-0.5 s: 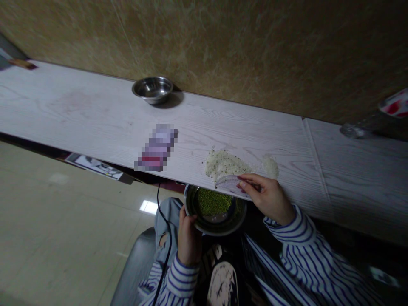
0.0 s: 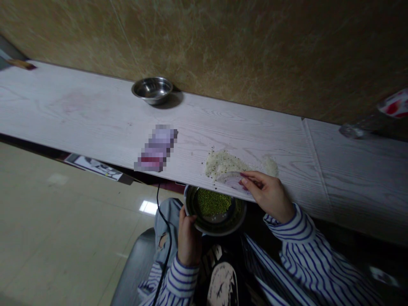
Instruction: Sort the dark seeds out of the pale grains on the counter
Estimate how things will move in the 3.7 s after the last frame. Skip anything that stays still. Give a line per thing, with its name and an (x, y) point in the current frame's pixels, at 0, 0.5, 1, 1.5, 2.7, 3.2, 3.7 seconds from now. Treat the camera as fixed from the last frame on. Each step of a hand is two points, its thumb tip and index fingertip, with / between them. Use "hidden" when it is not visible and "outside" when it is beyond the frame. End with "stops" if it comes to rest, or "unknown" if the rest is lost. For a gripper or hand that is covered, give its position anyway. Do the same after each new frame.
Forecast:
clear plastic scraper: (235, 180) (230, 180) (229, 179) (228, 181) (228, 180) (230, 179) (223, 182)
right hand: (237, 178)/(235, 176) (236, 178)/(232, 175) (235, 178)/(231, 175) (234, 180)/(230, 177) (236, 179)/(231, 175) (234, 178)/(232, 175) (231, 180)/(225, 177)

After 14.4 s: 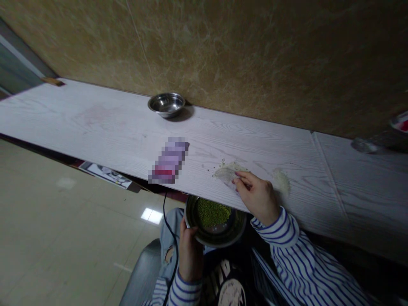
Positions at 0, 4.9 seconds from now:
clear plastic scraper: (228, 177) (209, 154)
right hand: (235, 178)/(229, 173) (211, 154)/(214, 151)

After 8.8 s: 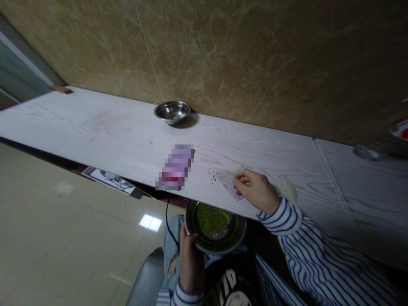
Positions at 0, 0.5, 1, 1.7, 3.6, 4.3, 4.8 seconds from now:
clear plastic scraper: (229, 182) (229, 181) (232, 181) (232, 180) (226, 151) (228, 150) (226, 159)
right hand: (233, 181)/(233, 183) (232, 179)/(232, 181) (235, 179)/(237, 182) (234, 177)/(236, 180) (229, 150)/(231, 150) (233, 148)/(234, 149) (229, 155)/(227, 158)

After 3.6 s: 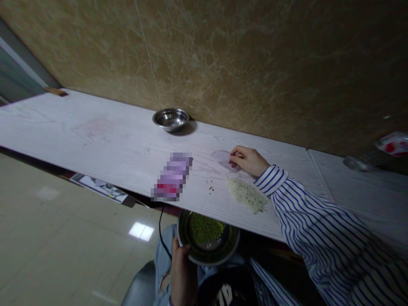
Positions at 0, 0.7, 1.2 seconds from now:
clear plastic scraper: (224, 160) (226, 159) (224, 168)
right hand: (228, 159)/(230, 160) (231, 158)/(232, 158) (227, 164)/(226, 168)

